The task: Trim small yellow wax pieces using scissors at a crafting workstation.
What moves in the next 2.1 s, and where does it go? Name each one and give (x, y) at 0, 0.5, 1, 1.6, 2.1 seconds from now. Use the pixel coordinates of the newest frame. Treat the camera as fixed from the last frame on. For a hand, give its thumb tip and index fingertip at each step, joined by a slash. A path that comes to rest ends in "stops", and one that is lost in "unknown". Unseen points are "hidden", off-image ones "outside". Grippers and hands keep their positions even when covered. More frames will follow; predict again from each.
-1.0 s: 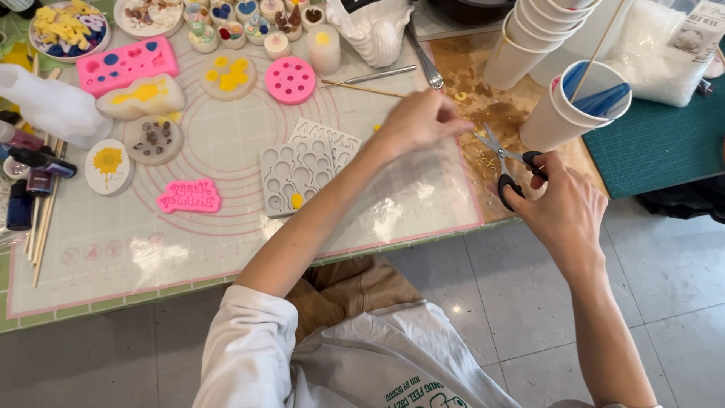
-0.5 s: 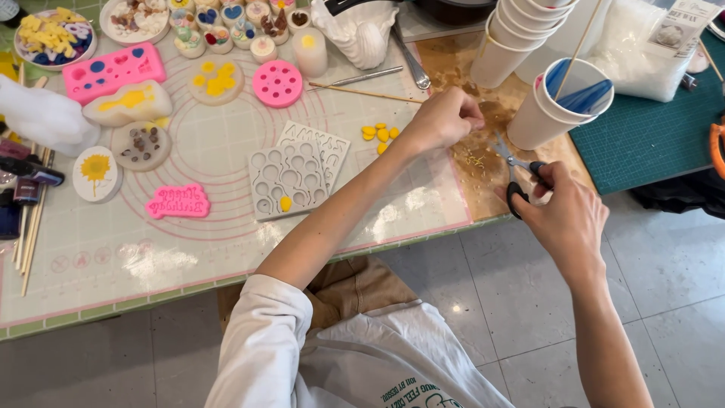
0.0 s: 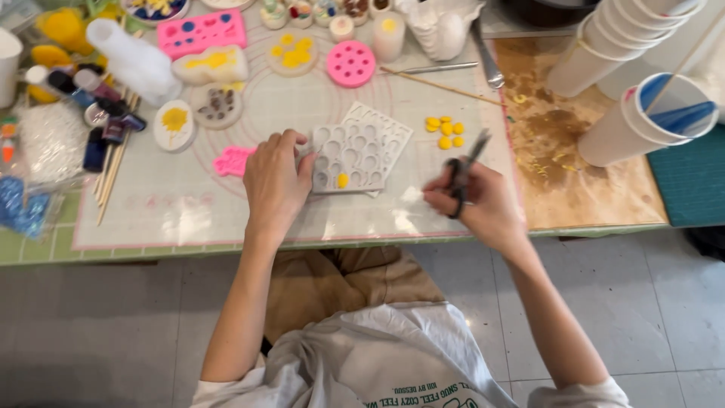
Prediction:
black-handled scissors: (463, 173) (379, 170) (425, 163) (477, 160) (526, 169)
gray silicone balloon mold: (347, 158) (346, 151) (367, 141) (346, 141) (346, 148)
small yellow wax piece: (342, 180) (345, 174) (379, 170) (426, 162) (473, 161)
left hand: (316, 158)/(306, 146) (336, 167)/(304, 135) (361, 167)/(343, 127) (335, 153)/(316, 114) (465, 165)/(467, 160)
right hand: (431, 197)/(441, 187) (351, 189)/(371, 169) (382, 179)/(407, 167) (437, 168)/(450, 164) (511, 164)/(493, 176)

